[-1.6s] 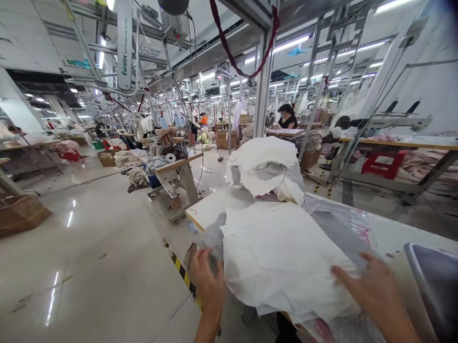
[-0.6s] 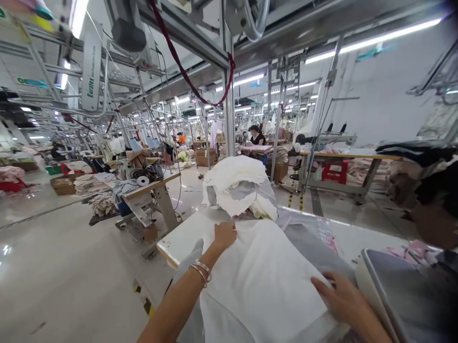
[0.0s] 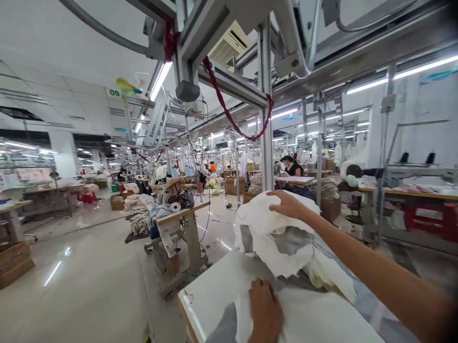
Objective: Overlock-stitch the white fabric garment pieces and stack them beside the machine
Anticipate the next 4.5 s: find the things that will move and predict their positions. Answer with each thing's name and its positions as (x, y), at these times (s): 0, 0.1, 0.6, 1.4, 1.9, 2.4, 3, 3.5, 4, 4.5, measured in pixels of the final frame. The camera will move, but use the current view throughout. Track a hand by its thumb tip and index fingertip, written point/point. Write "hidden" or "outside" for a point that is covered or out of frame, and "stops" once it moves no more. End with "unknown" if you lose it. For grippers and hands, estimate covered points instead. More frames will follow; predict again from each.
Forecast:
stack of white fabric garment pieces: (304, 319) (300, 304) (297, 306) (334, 340) (334, 340) (334, 340) (334, 340) (334, 340) (334, 340) outside
left hand: (268, 300)/(274, 293) (268, 299)/(274, 294) (263, 292)/(269, 291) (285, 233)/(281, 225) (286, 243)/(296, 244) (287, 235)/(291, 234) (286, 232)/(287, 229) (285, 224)/(284, 229) (287, 266)/(291, 262) outside
right hand: (267, 204)/(266, 194) (257, 195)/(258, 187) (276, 236)/(278, 235) (303, 241)/(300, 235) (291, 220)/(285, 217) (319, 233)/(300, 228) (323, 237)/(312, 229) (336, 229)/(338, 229) (374, 316)/(390, 332) outside

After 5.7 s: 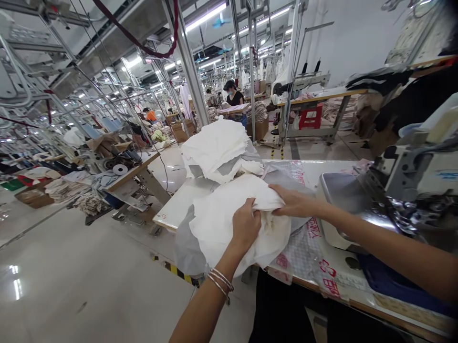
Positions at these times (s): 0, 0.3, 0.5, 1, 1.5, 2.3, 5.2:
stack of white fabric garment pieces: (240, 219) (245, 221) (251, 224) (251, 221) (253, 222) (250, 224) (265, 196)
left hand: (256, 211)/(258, 202) (286, 258)/(289, 248) (197, 266)/(191, 266) unknown
right hand: (276, 214)/(267, 187) (301, 212)/(279, 200) (277, 200)/(268, 190) (235, 281)/(214, 240) (231, 270)/(217, 247) (231, 225)/(233, 229) unknown

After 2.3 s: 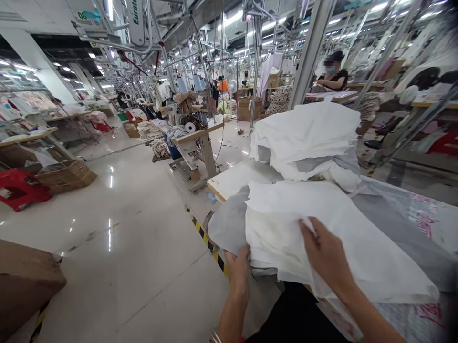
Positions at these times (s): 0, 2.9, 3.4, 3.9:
stack of white fabric garment pieces: (322, 238) (372, 219) (350, 213) (330, 233)
left hand: (245, 245)/(233, 238) (282, 236)/(279, 226) (433, 274)/(442, 253) (258, 185)/(270, 187)

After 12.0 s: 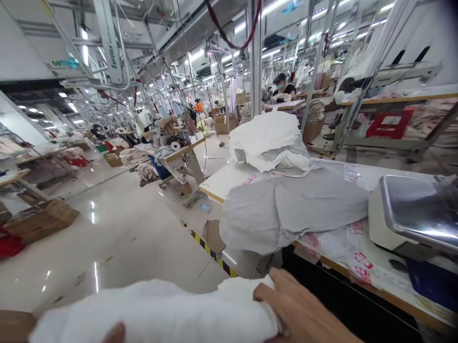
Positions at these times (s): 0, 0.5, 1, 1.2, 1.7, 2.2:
stack of white fabric garment pieces: (168, 316) (285, 210) (333, 116) (312, 184) (286, 198) (256, 175)

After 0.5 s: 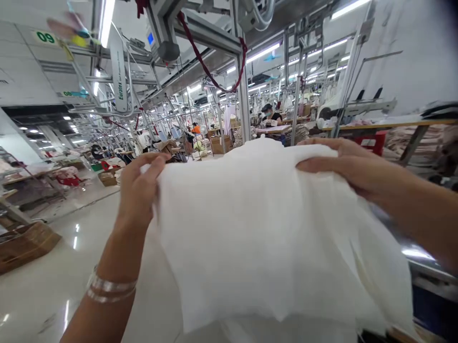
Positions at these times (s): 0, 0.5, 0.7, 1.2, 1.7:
stack of white fabric garment pieces: (268, 233) (306, 149) (298, 206) (278, 219) (249, 196)
left hand: (172, 154)/(176, 155) (250, 129)/(254, 129) (244, 174)/(244, 177) (236, 195)/(236, 197) (230, 204)/(232, 202)

